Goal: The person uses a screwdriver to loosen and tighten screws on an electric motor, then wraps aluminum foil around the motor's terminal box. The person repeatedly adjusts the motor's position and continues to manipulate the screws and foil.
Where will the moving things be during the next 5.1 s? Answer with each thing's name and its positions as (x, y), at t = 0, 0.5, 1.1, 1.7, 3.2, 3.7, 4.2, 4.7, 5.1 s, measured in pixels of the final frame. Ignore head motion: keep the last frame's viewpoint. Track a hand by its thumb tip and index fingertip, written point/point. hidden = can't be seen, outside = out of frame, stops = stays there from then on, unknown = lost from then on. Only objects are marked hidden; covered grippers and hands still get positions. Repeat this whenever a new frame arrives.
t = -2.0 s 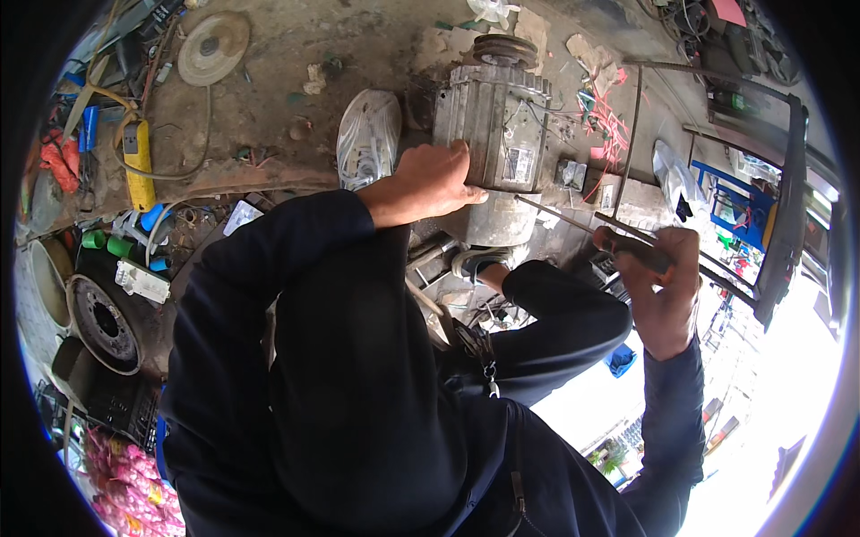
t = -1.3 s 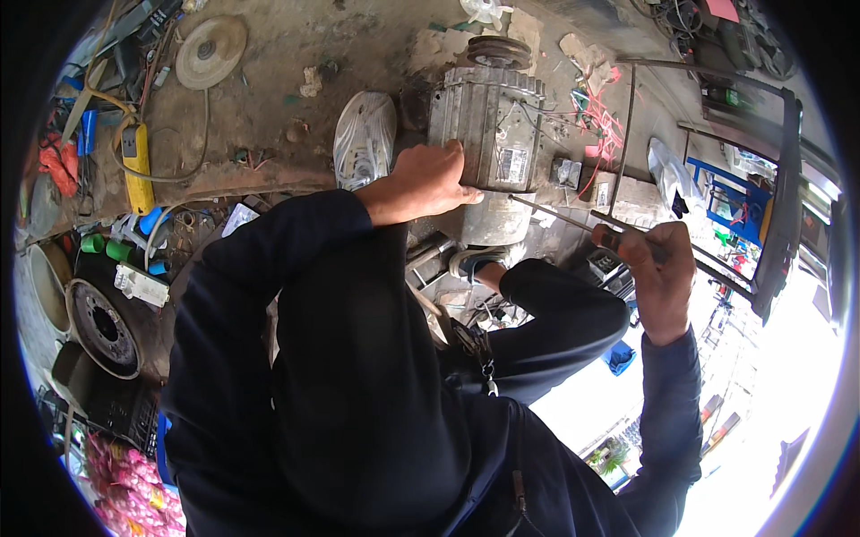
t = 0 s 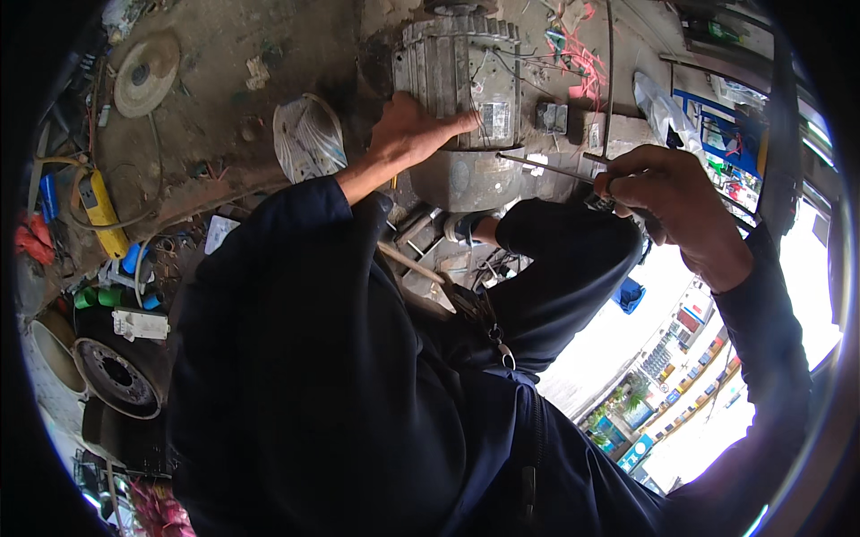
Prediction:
grey electric motor with pulley: (464, 105) (463, 105) (462, 102) (457, 100) (439, 103) (450, 68) (462, 55) (396, 37) (384, 34)
long screwdriver with orange and black handle: (591, 183) (585, 188) (590, 193) (604, 194) (552, 160) (585, 89) (575, 73) (494, 185) (501, 214)
left hand: (473, 124)/(421, 116) (474, 123)/(400, 106) (473, 123)/(406, 103) (468, 116)/(417, 92) (439, 9)/outside (330, 17)/outside (256, 57)/(265, 15) (272, 17)/outside outside
right hand: (626, 193)/(615, 191) (620, 212)/(608, 200) (623, 216)/(614, 202) (605, 206)/(610, 206) (516, 165)/(511, 161) (531, 89)/(523, 87) (510, 78)/(511, 76) (456, 183)/(451, 179) (455, 209)/(460, 201)

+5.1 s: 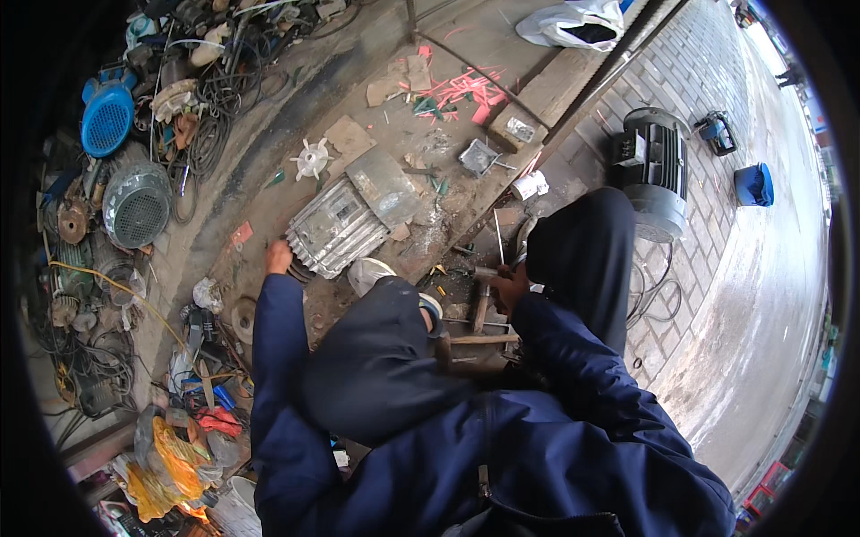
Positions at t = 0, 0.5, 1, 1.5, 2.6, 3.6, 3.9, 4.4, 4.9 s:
long screwdriver with orange and black handle: (503, 262) (502, 260) (496, 260) (501, 268) (476, 239) stops
left hand: (287, 240)/(288, 237) (294, 275)/(288, 260) (350, 270)/(357, 258) (357, 206)/(340, 191) (359, 207)/(341, 191) unknown
right hand: (486, 279)/(489, 270) (489, 275)/(491, 277) (486, 271)/(493, 272) (492, 274)/(503, 275) (456, 128)/(460, 129) (459, 138)/(464, 136) (456, 143)/(457, 143) (449, 176)/(448, 175) (438, 149)/(437, 147)

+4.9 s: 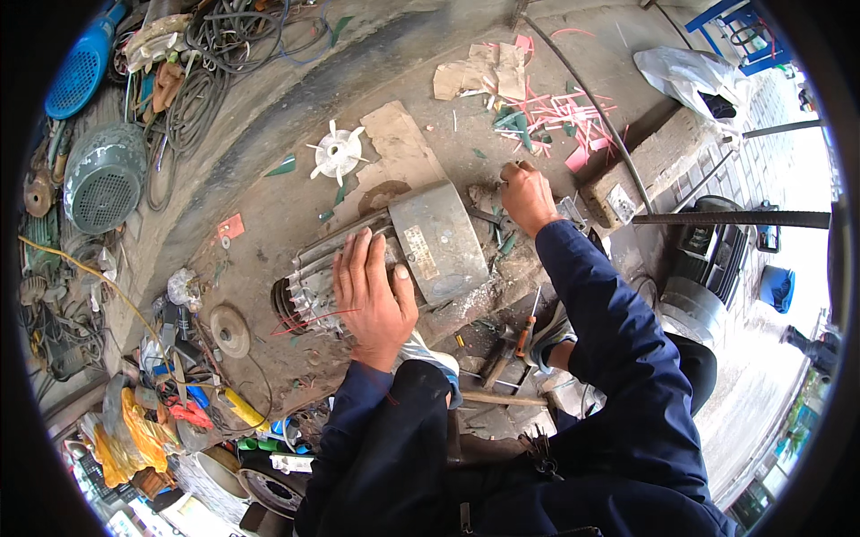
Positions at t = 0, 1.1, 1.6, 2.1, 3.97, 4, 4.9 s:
small metal screw: hidden (509, 197) (505, 326) (489, 325) hidden hidden hidden
left hand: (399, 268)/(378, 236) (391, 273)/(378, 245) (496, 326)/(498, 334) (484, 319)/(487, 327) (461, 304)/(454, 293) (457, 303)/(449, 286) (472, 283)/(434, 231)
right hand: (509, 183)/(507, 178) (504, 210)/(512, 206) (504, 343)/(517, 335) (499, 339)/(497, 329) (469, 283)/(459, 284) (463, 280)/(452, 282) (444, 259)/(430, 256)

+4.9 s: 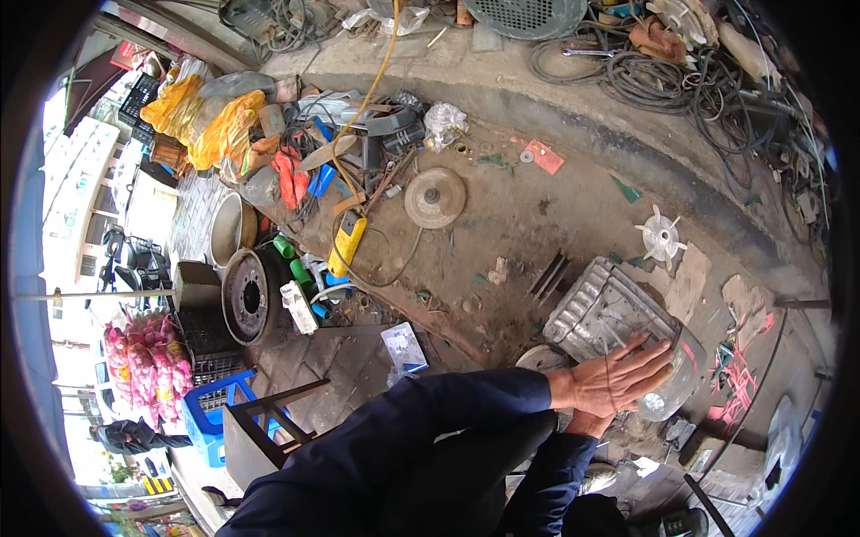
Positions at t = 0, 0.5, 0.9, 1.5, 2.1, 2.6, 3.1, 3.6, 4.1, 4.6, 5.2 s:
grey electric motor with pulley: (618, 333) (650, 299) (647, 294) (652, 292) (651, 293) (652, 291) (656, 293) (657, 293) (653, 289) (656, 286) (665, 287)
small metal screw: hidden hidden hidden (656, 366) (675, 345) (675, 348) (675, 351) (677, 352) hidden hidden hidden
left hand: (632, 410)/(672, 368) (687, 353)/(714, 302) (659, 340)/(720, 294) (656, 339)/(722, 303) (660, 341)/(724, 307) (667, 349)/(723, 315) (666, 349)/(724, 315) (669, 348)/(723, 316) (674, 350)/(721, 320) (678, 351)/(721, 321) (689, 348)/(718, 319)
right hand: (618, 370)/(615, 357) (645, 370)/(638, 356) (649, 387)/(645, 388) (658, 372)/(658, 367) (675, 354)/(679, 351) (680, 353)/(683, 353) (676, 360)/(679, 360) (679, 357)/(681, 360) (684, 356)/(686, 360) (690, 351)/(689, 363) (701, 351)/(702, 355)

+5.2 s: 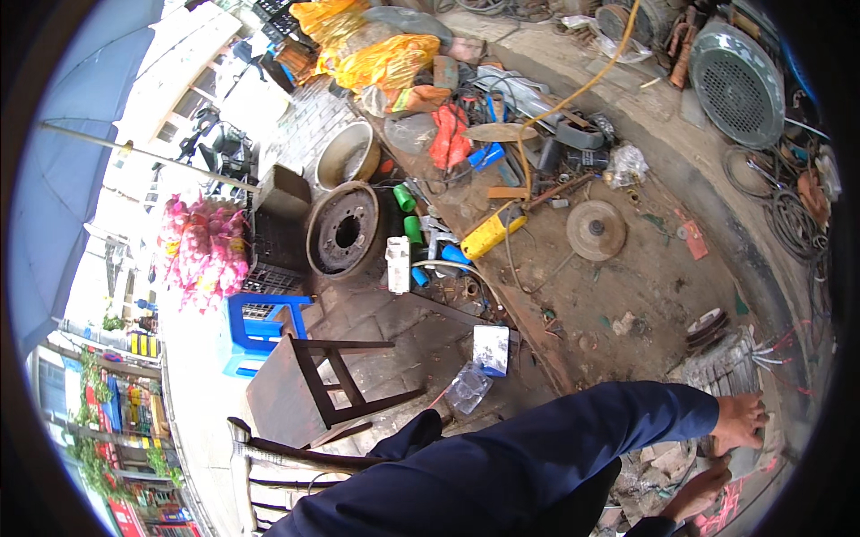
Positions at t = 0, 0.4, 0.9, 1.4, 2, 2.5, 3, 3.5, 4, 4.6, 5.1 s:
long screwdriver with orange and black handle: (582, 506) (582, 506) (582, 506) (582, 506) (582, 506) (582, 506) (582, 506) (582, 506) (569, 499) (574, 531) outside
left hand: (718, 455)/(748, 442) (720, 452)/(745, 441) (721, 449)/(744, 440) (726, 452)/(747, 441) (723, 450)/(745, 440) (719, 451)/(752, 444) (715, 450)/(756, 444) (703, 448)/(758, 439) (711, 433)/(761, 432) (709, 435)/(760, 433) (705, 446)/(760, 437)
right hand: (725, 462)/(721, 465) (717, 459)/(728, 457) (721, 457)/(722, 463) (719, 459)/(714, 471) (717, 452)/(714, 469) (716, 464)/(713, 469) (712, 459)/(712, 464) (621, 499)/(610, 505) (555, 493)/(551, 502) (565, 532)/(561, 528) outside

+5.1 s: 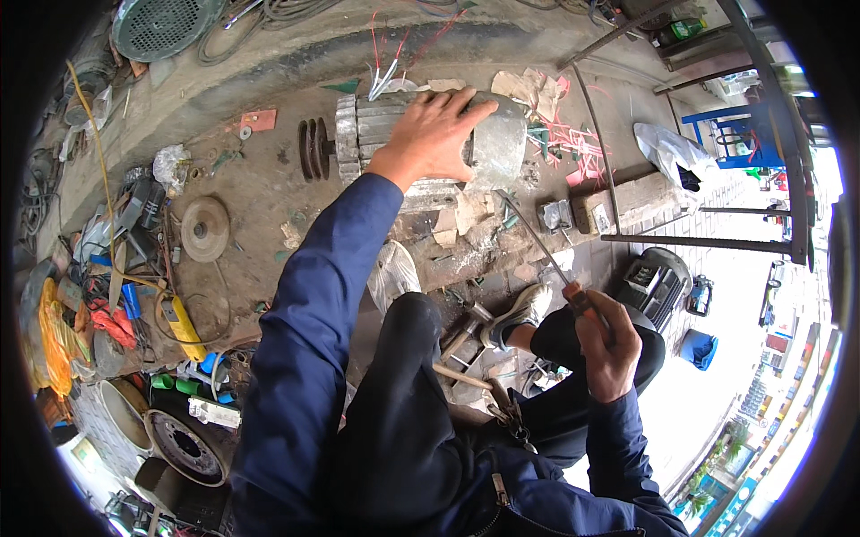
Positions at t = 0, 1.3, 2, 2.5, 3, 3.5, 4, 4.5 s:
long screwdriver with orange and black handle: (567, 285) (535, 237) (535, 221) (534, 227) (532, 226) (529, 220) (536, 222) (525, 216)
right hand: (584, 323)/(586, 299) (559, 276)/(572, 238) (568, 252)/(604, 236) (567, 258)/(599, 239) (569, 259)/(604, 234) (566, 250)/(600, 233) (563, 252)/(585, 251) (547, 246)/(548, 217)

